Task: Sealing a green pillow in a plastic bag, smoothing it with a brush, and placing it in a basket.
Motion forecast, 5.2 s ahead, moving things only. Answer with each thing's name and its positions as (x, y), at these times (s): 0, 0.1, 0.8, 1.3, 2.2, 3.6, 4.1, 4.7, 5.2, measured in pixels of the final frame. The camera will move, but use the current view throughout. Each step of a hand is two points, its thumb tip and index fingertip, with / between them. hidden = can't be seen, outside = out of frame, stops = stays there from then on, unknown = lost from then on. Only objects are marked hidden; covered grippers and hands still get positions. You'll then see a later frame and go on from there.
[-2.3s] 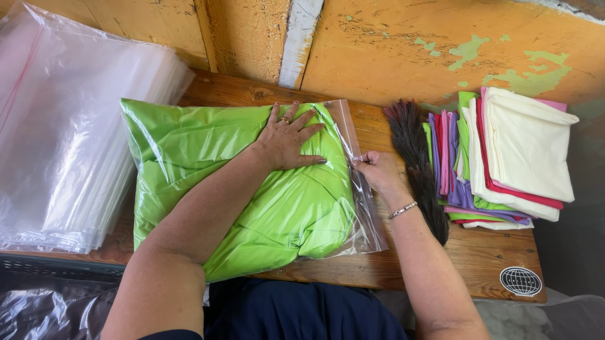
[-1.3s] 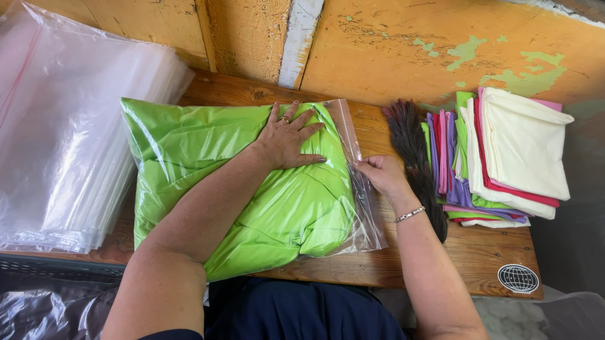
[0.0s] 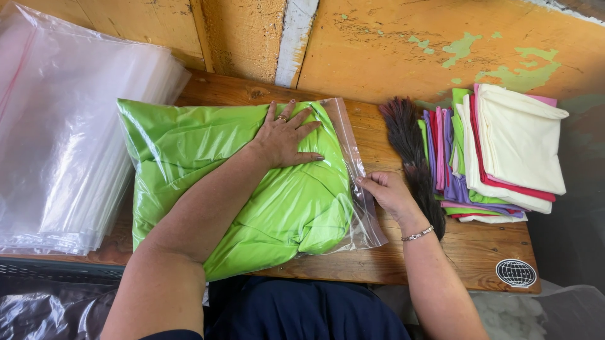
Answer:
right hand: (356, 179)/(357, 185) (357, 183)/(357, 188) (362, 190)/(361, 195) (363, 198)/(365, 207) (367, 206)/(371, 219) (371, 234)/(379, 246) (372, 246)/(378, 254) (375, 233)/(375, 241) (377, 253)/(386, 268)

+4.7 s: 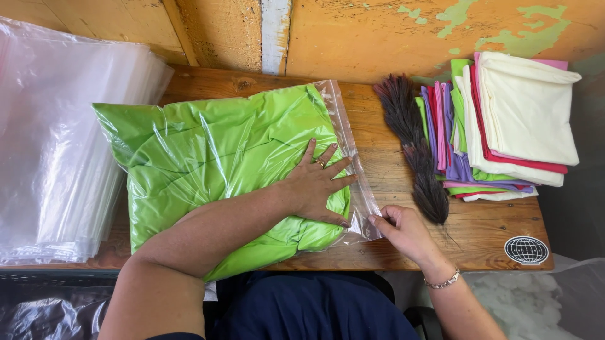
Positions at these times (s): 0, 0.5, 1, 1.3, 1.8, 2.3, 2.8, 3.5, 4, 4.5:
left hand: (349, 226)/(355, 179) (349, 227)/(357, 177) (350, 224)/(354, 177) (349, 223)/(354, 177) (348, 223)/(357, 174) (360, 214)/(350, 143) (357, 217)/(352, 148) (353, 218)/(349, 168) stops
right hand: (374, 219)/(375, 227) (377, 239)/(386, 254) (365, 197)/(367, 197) (365, 207)/(369, 211) (387, 242)/(393, 254) (359, 184)/(353, 164) (362, 215)/(358, 190) (380, 183)/(349, 162) (365, 148)/(336, 135) (345, 107)/(322, 93)

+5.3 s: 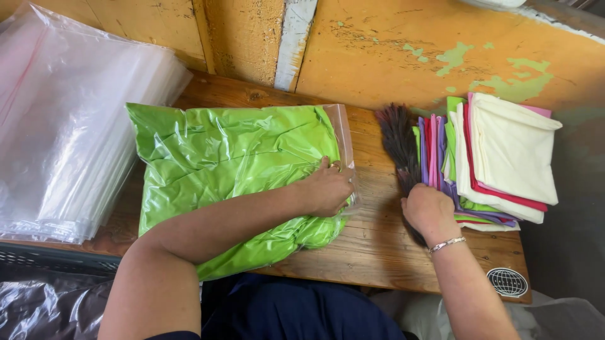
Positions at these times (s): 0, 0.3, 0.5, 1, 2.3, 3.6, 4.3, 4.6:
green pillow in clear plastic zip bag: (243, 184) (278, 179) (303, 177) (299, 189) (298, 197) (304, 192) stops
dark feather brush: (406, 170) (417, 179) (444, 174) (375, 158) (249, 230) (268, 216) (274, 193) (303, 177)
left hand: (345, 207)/(342, 194) (373, 186)/(373, 184) (417, 193)/(414, 170) (312, 165)/(303, 143) (245, 200)/(228, 145) (238, 188)/(236, 148) (241, 193)/(219, 142) (256, 186)/(234, 142)
right hand: (404, 201)/(420, 200) (423, 200)/(429, 199) (453, 202)/(455, 184) (380, 207)/(380, 183) (286, 264)/(274, 237) (312, 253)/(299, 229) (318, 233)/(311, 213) (317, 221)/(318, 201)

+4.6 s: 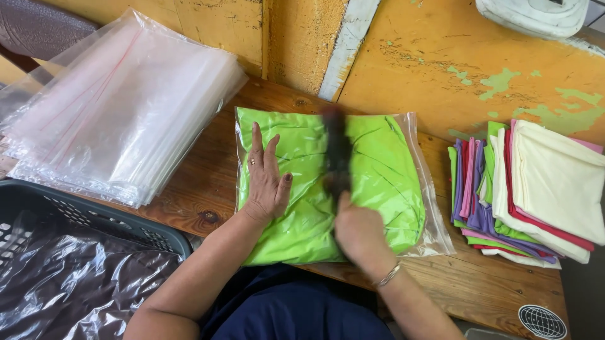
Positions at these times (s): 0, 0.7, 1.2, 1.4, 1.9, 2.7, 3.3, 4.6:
green pillow in clear plastic zip bag: (331, 185) (331, 186) (329, 187) (329, 186) (398, 130) (327, 171) (328, 191) (330, 195)
dark feather brush: (337, 168) (317, 181) (387, 192) (428, 255) (424, 193) (445, 252) (422, 174) (269, 195)
left hand: (292, 174)/(278, 134) (299, 181)/(295, 154) (326, 137)/(316, 120) (338, 145)/(315, 114) (426, 151)/(414, 142) (336, 185)/(325, 152) (339, 217)/(325, 180) (319, 236)/(315, 177)
right hand: (343, 220)/(345, 202) (347, 242)/(342, 220) (450, 237)/(439, 219) (518, 302)/(494, 271) (471, 237)/(464, 212) (534, 313)/(521, 291) (436, 218)/(435, 208) (339, 249)/(330, 241)

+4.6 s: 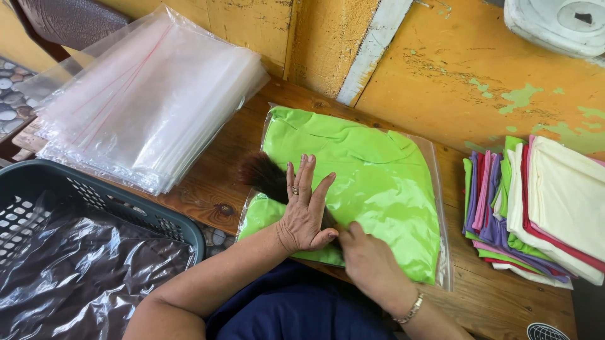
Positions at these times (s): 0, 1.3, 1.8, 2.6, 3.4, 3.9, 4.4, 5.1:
dark feather brush: (284, 191) (373, 158) (310, 176) (394, 160) (342, 177) (414, 183) (418, 171) (388, 164)
left hand: (334, 233)/(333, 175) (337, 230)/(333, 172) (327, 225)/(325, 172) (336, 233)/(333, 177) (336, 227)/(334, 180) (337, 221)/(335, 179) (346, 223)/(338, 181) (342, 221)/(335, 178)
right hand: (350, 250)/(341, 241) (392, 208)/(392, 196) (352, 223)/(343, 204) (404, 201)/(405, 200) (359, 234)/(358, 217) (410, 222)/(413, 224) (417, 215)/(424, 208) (392, 208)/(391, 206)

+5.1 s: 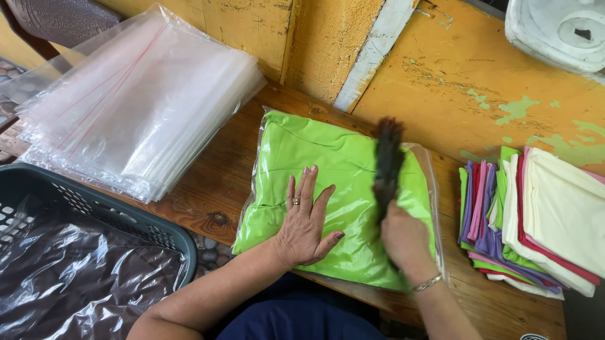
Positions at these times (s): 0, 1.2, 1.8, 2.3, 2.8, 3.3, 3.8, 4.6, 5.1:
green pillow in clear plastic zip bag: (340, 200) (332, 201) (337, 205) (335, 207) (334, 200) (343, 204) (349, 206) (346, 203) (320, 203)
dark feather brush: (387, 173) (412, 175) (288, 154) (395, 169) (417, 196) (327, 194) (261, 193) (343, 198) (423, 182)
left hand: (341, 234)/(334, 188) (345, 250)/(339, 206) (342, 266)/(342, 217) (332, 262)/(328, 206) (343, 248)/(331, 201) (342, 246)/(322, 192) (329, 276)/(321, 202) (344, 239)/(327, 194) (270, 187)/(286, 150)
right hand: (390, 217)/(389, 215) (422, 217)/(421, 206) (334, 188)/(321, 180) (405, 212)/(407, 207) (423, 251)/(425, 233) (365, 252)/(357, 228) (307, 262)/(308, 256) (371, 255)/(371, 234) (436, 245)/(438, 224)

